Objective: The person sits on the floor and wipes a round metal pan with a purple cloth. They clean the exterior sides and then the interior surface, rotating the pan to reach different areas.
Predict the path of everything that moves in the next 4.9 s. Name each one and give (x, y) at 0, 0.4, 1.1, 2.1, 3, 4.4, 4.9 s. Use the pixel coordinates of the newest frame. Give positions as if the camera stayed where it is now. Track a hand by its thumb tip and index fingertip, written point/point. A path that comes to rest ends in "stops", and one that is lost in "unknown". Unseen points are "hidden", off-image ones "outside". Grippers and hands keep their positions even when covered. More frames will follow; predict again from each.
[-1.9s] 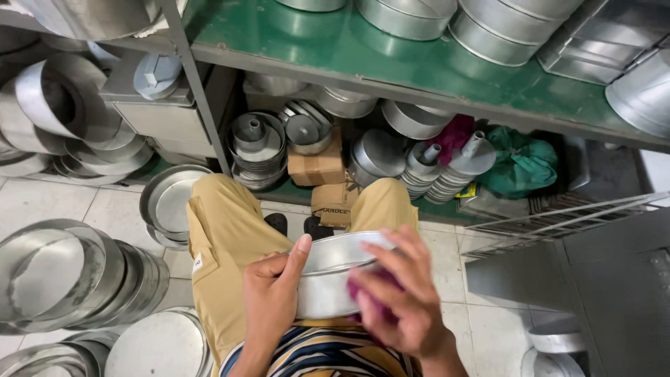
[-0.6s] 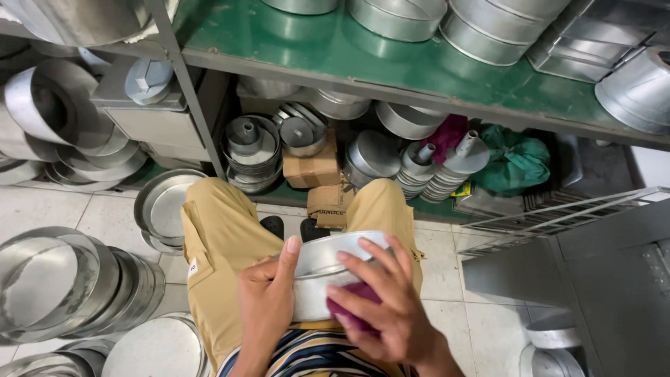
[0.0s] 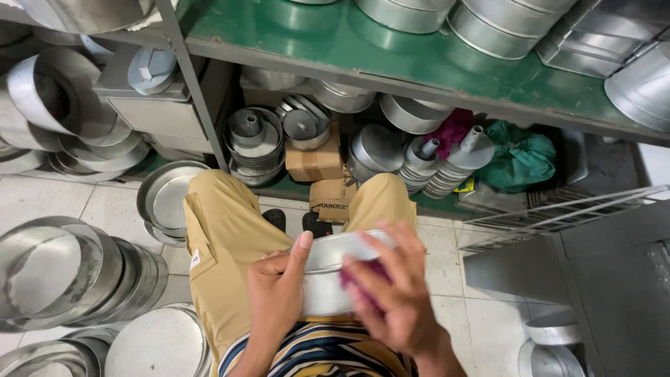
round metal pan: (340, 272) (346, 257) (337, 272) (332, 269) (336, 256) (351, 240) (355, 249)
purple cloth: (363, 281) (375, 290) (372, 293) (375, 295) (358, 295) (366, 287) (372, 200)
left hand: (308, 246)/(275, 291) (333, 264)/(312, 298) (305, 245)/(273, 288) (313, 254)/(283, 299) (290, 246)/(276, 300) (311, 286)/(285, 225) (316, 274)/(288, 222)
right hand: (353, 298)/(344, 273) (364, 297)/(354, 274) (370, 303)/(354, 277) (368, 296)/(353, 274) (353, 334)/(325, 289) (360, 294)/(354, 267) (374, 219)/(371, 192)

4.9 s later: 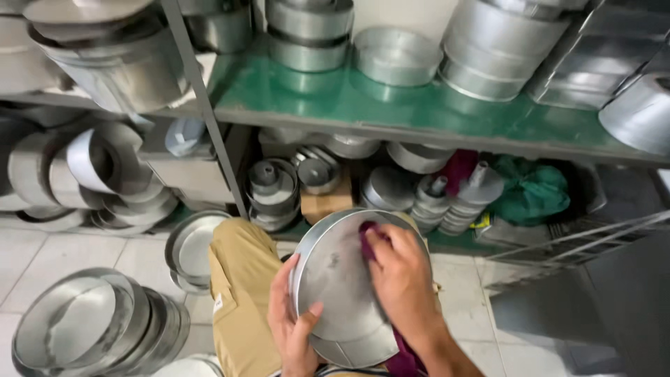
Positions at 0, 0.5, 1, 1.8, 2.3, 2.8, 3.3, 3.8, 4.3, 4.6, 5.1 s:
round metal pan: (356, 288) (362, 292) (360, 294) (363, 291) (367, 291) (366, 288) (357, 285) (363, 289) (353, 283) (353, 285) (342, 278)
purple cloth: (371, 243) (362, 313) (371, 294) (373, 323) (370, 323) (369, 343) (362, 343) (364, 334) (358, 338) (325, 341) (319, 343)
left hand: (321, 312)/(295, 265) (317, 341)/(298, 267) (326, 322)/(301, 267) (309, 308)/(300, 267) (304, 305)/(299, 268) (293, 310)/(291, 270) (285, 306)/(284, 266) (291, 317)/(287, 274) (281, 313)/(276, 269) (283, 316)/(278, 272) (273, 316)/(266, 271)
right hand: (374, 261)/(369, 235) (320, 303)/(297, 290) (360, 269)/(341, 250) (333, 263)/(339, 251) (325, 281)/(331, 267) (314, 317)/(306, 314) (317, 342)/(307, 337) (310, 320)/(305, 318) (306, 338)/(301, 330) (317, 339)/(304, 342) (315, 361)/(300, 343)

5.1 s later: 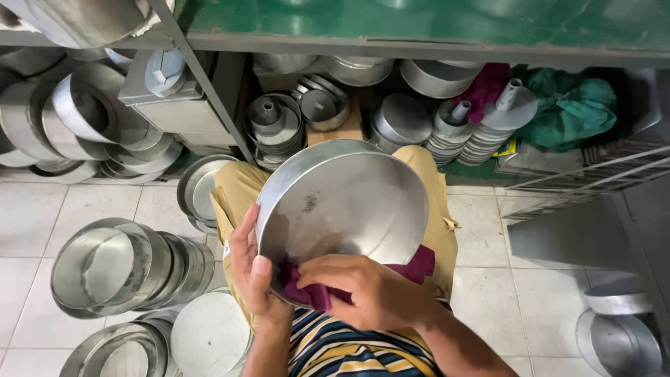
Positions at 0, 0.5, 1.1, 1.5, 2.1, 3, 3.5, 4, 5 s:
round metal pan: (342, 221) (336, 211) (359, 221) (369, 225) (366, 202) (375, 218) (366, 216) (372, 219) (354, 217)
purple cloth: (319, 291) (367, 280) (328, 294) (337, 296) (353, 275) (337, 296) (340, 296) (315, 298) (315, 299)
left hand: (265, 268)/(257, 217) (262, 274)/(233, 218) (285, 255)/(295, 218) (297, 255)/(308, 222) (285, 267)/(288, 236) (278, 267)/(306, 237) (270, 273)/(275, 236) (279, 277)/(285, 240) (258, 281)/(271, 236)
right hand: (315, 309)/(298, 292) (328, 300)/(323, 304) (311, 311)/(297, 281) (314, 341)/(299, 281) (315, 278)/(299, 268) (322, 322)/(307, 299) (327, 329)/(303, 289) (304, 350)/(290, 278) (304, 320)/(297, 293)

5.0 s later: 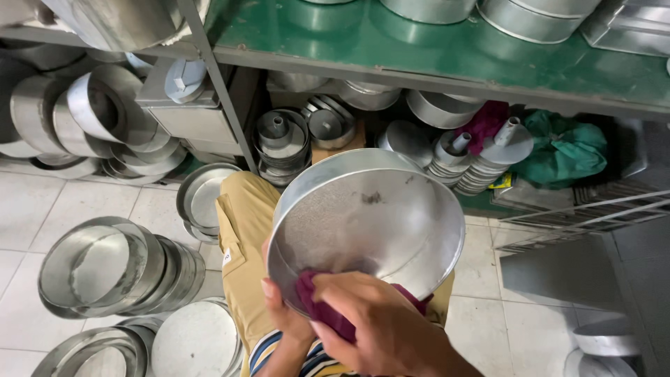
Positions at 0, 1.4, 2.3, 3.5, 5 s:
round metal pan: (365, 232) (371, 222) (389, 237) (392, 237) (369, 229)
purple cloth: (327, 309) (364, 300) (332, 299) (336, 301) (331, 305)
left hand: (268, 288)/(283, 245) (298, 279)/(297, 235) (299, 277)/(308, 240) (301, 285)/(311, 241) (283, 281)/(291, 244)
right hand: (315, 329)/(309, 301) (315, 299)/(316, 293) (328, 339)/(313, 290) (332, 312)/(315, 289) (327, 336)/(307, 283)

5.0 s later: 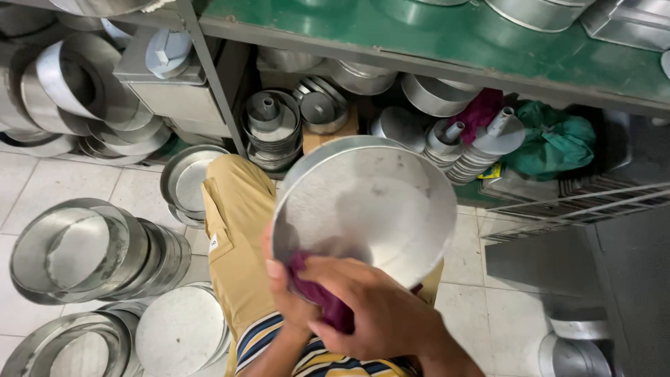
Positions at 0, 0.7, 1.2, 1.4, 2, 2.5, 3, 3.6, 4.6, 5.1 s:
round metal pan: (364, 218) (384, 209) (368, 205) (389, 215) (380, 213) (390, 216) (381, 213) (381, 215) (385, 219) (368, 214)
purple cloth: (325, 296) (326, 274) (338, 291) (342, 295) (341, 297) (334, 286) (329, 284) (345, 302) (331, 290) (337, 303)
left hand: (273, 271)/(282, 231) (300, 267)/(307, 240) (284, 260)/(290, 231) (296, 270)/(315, 235) (289, 264)/(303, 229) (296, 268)/(314, 234) (290, 263)/(308, 232) (291, 262)/(305, 228) (292, 267)/(311, 235) (286, 256)/(300, 230)
right hand: (320, 328)/(300, 273) (346, 304)/(309, 262) (331, 321)/(316, 276) (330, 321)/(319, 276) (347, 307)/(328, 289) (347, 277)/(320, 266) (341, 279)/(315, 259) (359, 291)/(336, 293) (344, 286)/(317, 280) (351, 298)/(328, 274)

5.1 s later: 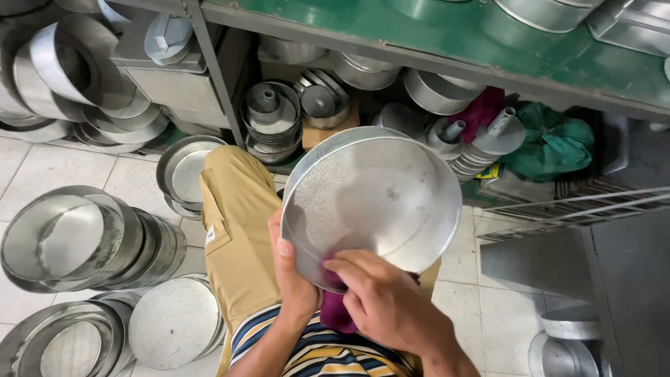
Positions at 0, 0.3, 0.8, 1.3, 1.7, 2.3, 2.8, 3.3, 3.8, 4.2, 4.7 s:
round metal pan: (371, 209) (376, 208) (373, 205) (387, 209) (387, 209) (387, 210) (386, 213) (380, 208) (374, 208) (390, 197) (378, 196)
purple cloth: (336, 298) (330, 291) (341, 296) (339, 281) (338, 287) (333, 282) (338, 288) (327, 280) (339, 294) (346, 287) (342, 281)
left hand: (286, 250)/(300, 224) (290, 244)/(301, 217) (288, 239)/(303, 212) (299, 246)/(310, 209) (300, 253)/(308, 209) (292, 252)/(307, 213) (292, 252)/(307, 211) (286, 251)/(302, 214) (283, 251)/(295, 209) (340, 259)/(318, 221) (293, 253)/(304, 222)
right hand: (351, 293)/(327, 269) (338, 292)/(315, 262) (335, 297)/(324, 266) (337, 303)/(318, 263) (356, 275)/(327, 262) (346, 285)/(323, 263) (355, 288)/(331, 282) (339, 275)/(312, 258) (352, 281)/(330, 266) (340, 268)/(334, 267) (334, 320)/(325, 261)

